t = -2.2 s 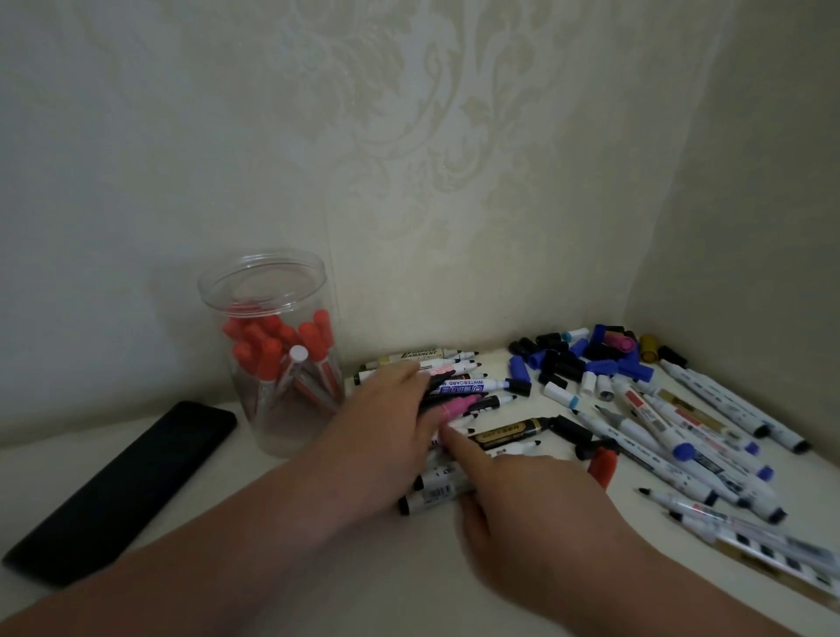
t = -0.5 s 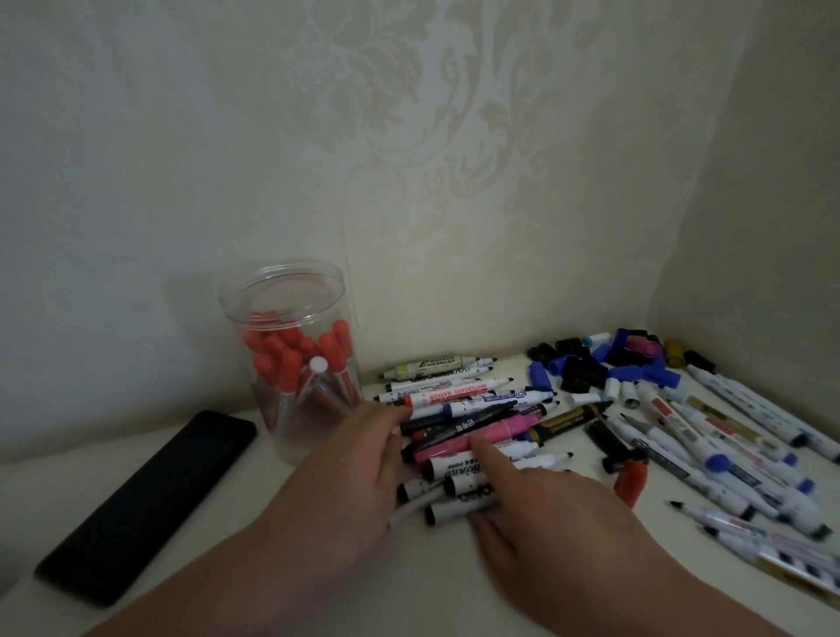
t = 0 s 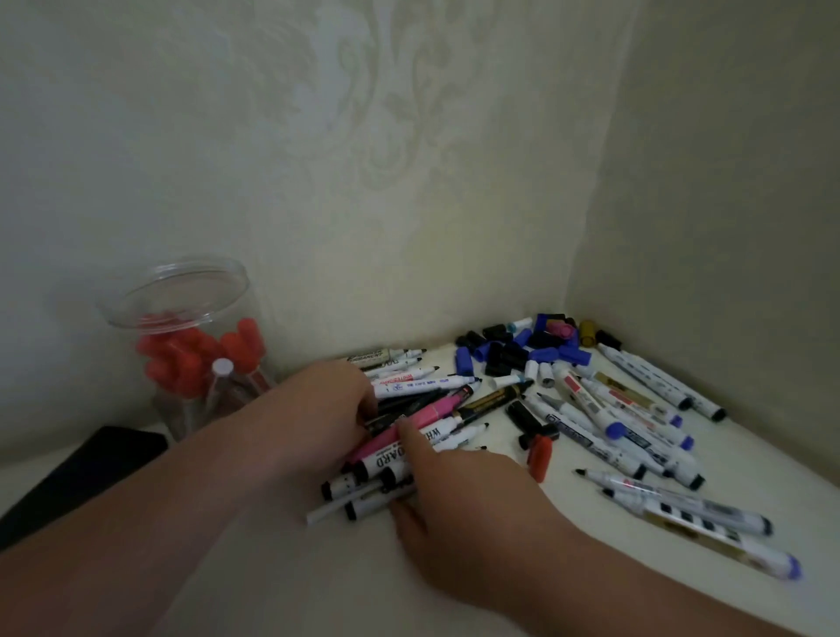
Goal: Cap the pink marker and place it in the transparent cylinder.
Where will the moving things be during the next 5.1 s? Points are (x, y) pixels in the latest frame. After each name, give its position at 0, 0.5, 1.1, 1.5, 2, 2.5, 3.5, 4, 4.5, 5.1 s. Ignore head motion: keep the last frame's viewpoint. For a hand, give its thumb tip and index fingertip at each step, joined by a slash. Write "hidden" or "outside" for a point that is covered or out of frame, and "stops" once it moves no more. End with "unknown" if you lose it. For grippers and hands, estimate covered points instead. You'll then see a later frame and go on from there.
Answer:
dark gray marker with red tip: hidden (377, 352) (480, 399) (473, 392) (496, 400) (495, 401) (476, 409) (416, 357) (132, 174) hidden
red cap: (539, 457) (539, 457) (541, 465) (537, 454) (571, 325) (564, 326) (513, 374) (425, 306) (186, 119) hidden
left hand: (364, 422)/(362, 424) (320, 375)/(343, 370) (506, 471)/(497, 448) (491, 457)/(490, 441) (479, 444)/(507, 437) (476, 442)/(503, 437) (472, 423)/(488, 452) (431, 375)/(442, 384) (136, 177)/(157, 188) (213, 214)/(151, 183)
right hand: (394, 487)/(392, 400) (391, 480)/(386, 390) (524, 431)/(544, 440) (517, 440)/(518, 423) (582, 313)/(568, 292) (571, 314)/(564, 290) (511, 348)/(509, 333) (463, 392)/(459, 371) (368, 477)/(342, 443) (374, 495)/(354, 469)

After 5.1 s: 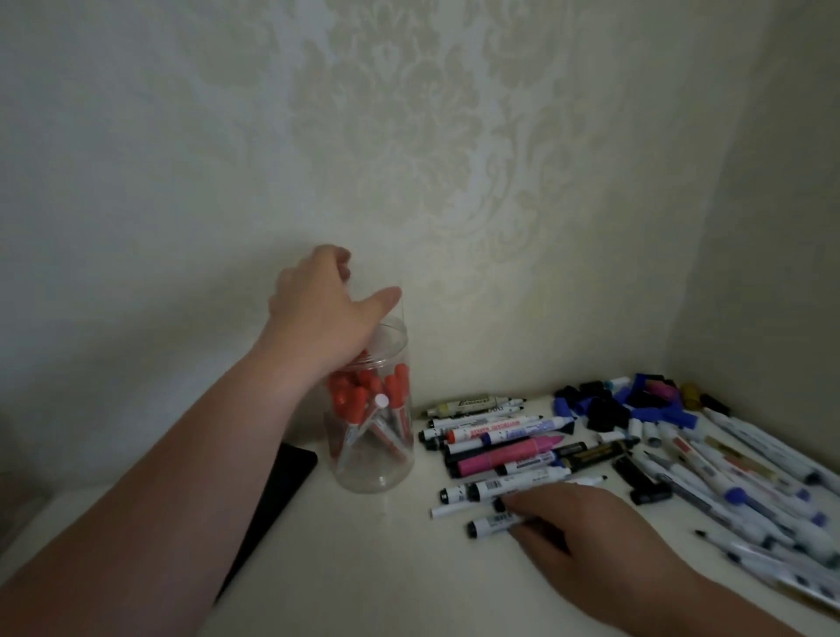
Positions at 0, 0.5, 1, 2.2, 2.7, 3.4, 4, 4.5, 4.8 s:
pink marker: (508, 454) (534, 448) (576, 385) (625, 415) (652, 448) (657, 465) (651, 462) (623, 451) (600, 469)
pink cap: (661, 390) (661, 390) (661, 390) hidden (730, 406) (706, 424) (675, 434) (644, 425) (617, 422)
left hand: (396, 284)/(349, 260) (520, 429)/(526, 424) (581, 381)/(591, 387) (635, 429)/(655, 440) (659, 456)/(680, 461) (673, 467)/(689, 481) (670, 449)/(693, 468) (659, 448)/(657, 498) (622, 426)/(643, 493)
right hand: (508, 526)/(486, 501) (582, 530)/(610, 522) (559, 497)/(553, 494) (660, 383)/(667, 383) (731, 409)/(717, 392) (730, 411)/(710, 400) (690, 433)/(671, 397) (657, 428)/(648, 390) (640, 423)/(637, 387)

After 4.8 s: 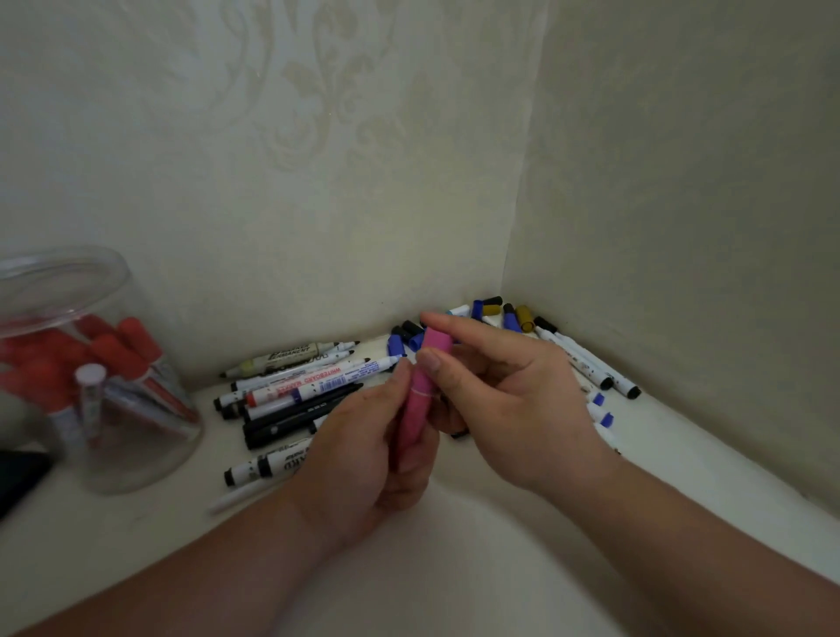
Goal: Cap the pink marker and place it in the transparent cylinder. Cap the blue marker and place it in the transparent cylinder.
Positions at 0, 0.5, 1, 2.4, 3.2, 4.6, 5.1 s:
pink marker: (416, 407) (328, 270) (62, 321) stops
pink cap: (432, 355) (359, 181) (56, 306) stops
white marker with red label and end: hidden hidden hidden (320, 344) (312, 326) (348, 348) (412, 364)
black cap: hidden hidden hidden (448, 401) (448, 401) (468, 415) (493, 333)
left hand: (411, 362)/(435, 433) (378, 333)/(437, 406) unknown
right hand: (426, 357)/(418, 315) (290, 197)/(327, 149) (140, 145)/(137, 154) (347, 477)/(340, 458) (345, 483)/(361, 477) (462, 412)/(432, 399) (487, 337)/(484, 320)

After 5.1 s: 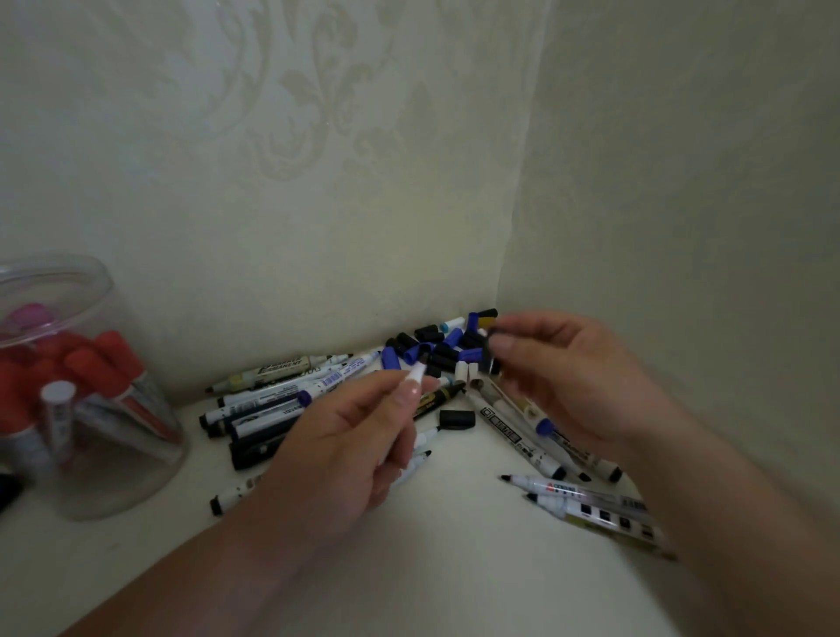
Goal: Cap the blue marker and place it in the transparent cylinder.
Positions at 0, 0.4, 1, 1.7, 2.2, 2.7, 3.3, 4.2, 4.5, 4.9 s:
white marker with red label and end: (411, 382) (436, 407) (404, 420) (418, 392) (393, 343) (401, 362) (357, 403) (323, 422) stops
black cap: (493, 349) (469, 351) (473, 384) (471, 446) hidden hidden hidden hidden hidden hidden
white marker with black end: (409, 466) (409, 466) (409, 466) (385, 598) (415, 559) (402, 517) (390, 497) hidden hidden hidden
blue marker with gold label: (522, 405) (522, 405) (522, 405) (522, 405) (522, 405) (522, 405) (522, 405) (508, 388) (466, 404) (428, 436)
left hand: (409, 383)/(444, 398) (436, 413)/(461, 400) (404, 394)/(416, 385) (409, 402)/(426, 383) (385, 346)/(392, 332) (393, 367)/(393, 355) (350, 410)/(348, 404) (522, 452)/(519, 458) (480, 406)/(485, 406) (452, 394)/(457, 424)
right hand: (487, 353)/(484, 335) (482, 352)/(481, 329) (470, 375)/(486, 362) (409, 581)/(406, 570) (457, 517)/(418, 512) (444, 486)/(417, 486) (408, 474)/(393, 463) (514, 399)/(523, 392) (476, 433)/(480, 417) (507, 359)/(510, 366)

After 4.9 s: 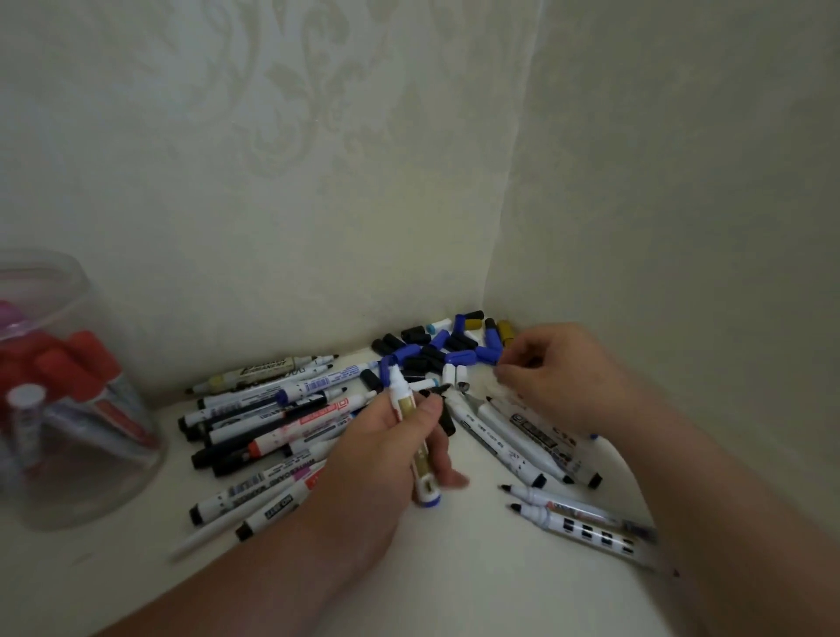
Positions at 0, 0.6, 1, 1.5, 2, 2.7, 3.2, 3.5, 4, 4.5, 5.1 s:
blue marker with gold label: (415, 440) (427, 443) (442, 442) (456, 430) (437, 454) (438, 456) (440, 469) (444, 482) (440, 491) (433, 484) (422, 486)
blue cap: hidden (453, 336) (491, 352) (485, 380) (472, 392) (468, 398) (461, 383) (452, 390) (438, 401) (437, 397) (416, 395)
blue marker with gold label: (591, 536) (591, 536) (591, 536) (591, 536) (591, 536) (591, 536) (591, 536) (601, 544) (492, 464) (461, 443) (458, 435)
left hand: (439, 398)/(444, 428) (431, 390)/(462, 407) (458, 404)/(474, 418) (466, 413)/(482, 428) (454, 417)/(470, 438) (452, 409)/(468, 433) (464, 411)/(478, 431) (449, 420)/(463, 401) (461, 437)/(495, 430) (476, 430)/(488, 402) (473, 416)/(466, 409)
right hand: (494, 362)/(497, 369) (463, 341)/(442, 321) (504, 347)/(494, 334) (496, 373)/(481, 354) (483, 390)/(477, 375) (455, 375)/(471, 387) (527, 475)/(554, 469) (536, 540)/(565, 516) (468, 433)/(505, 434) (469, 397)/(490, 419) (481, 350)/(478, 339)

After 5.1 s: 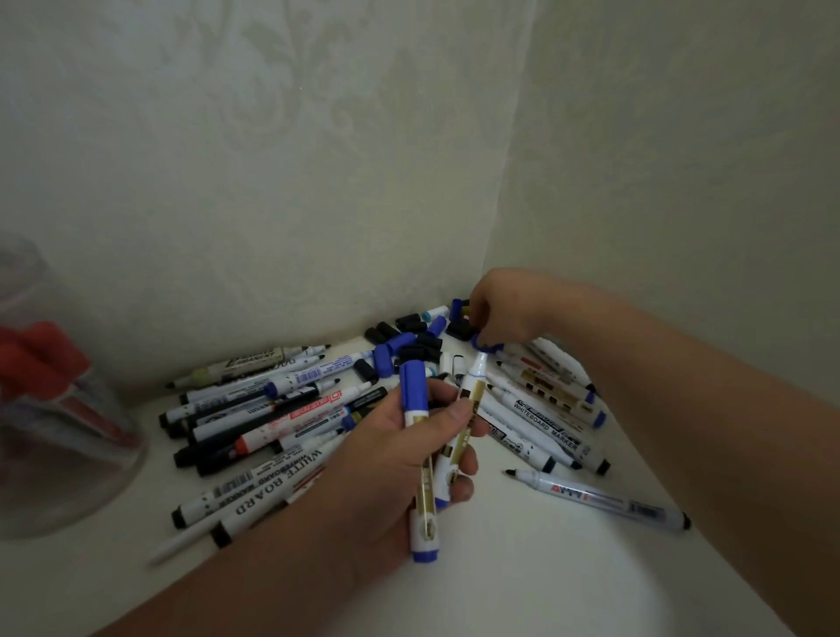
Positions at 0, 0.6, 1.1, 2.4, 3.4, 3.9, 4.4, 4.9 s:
blue marker with gold label: (421, 482) (421, 481) (403, 473) (420, 490) (412, 488) (422, 479) (409, 464) (240, 239)
blue cap: (413, 386) (415, 387) (384, 372) (422, 390) (411, 388) (434, 389) (449, 375) (335, 172)
blue marker with gold label: (459, 428) (456, 428) (422, 415) (463, 438) (452, 447) (450, 498) (446, 483) (251, 261)
blue cap: hidden hidden hidden (487, 363) (472, 378) (457, 401) (477, 384) (364, 191)
left hand: (475, 407)/(466, 400) (465, 402)/(468, 393) (438, 390)/(455, 411) (478, 410)/(483, 393) (470, 401)/(467, 419) (432, 354)/(484, 458) (422, 336)/(480, 455) (29, 351)/(43, 373)
right hand: (479, 338)/(476, 326) (468, 329)/(466, 324) (403, 344)/(374, 329) (488, 341)/(481, 337) (462, 345)/(470, 364) (445, 363)/(435, 383) (440, 369)/(436, 377) (328, 154)/(331, 165)

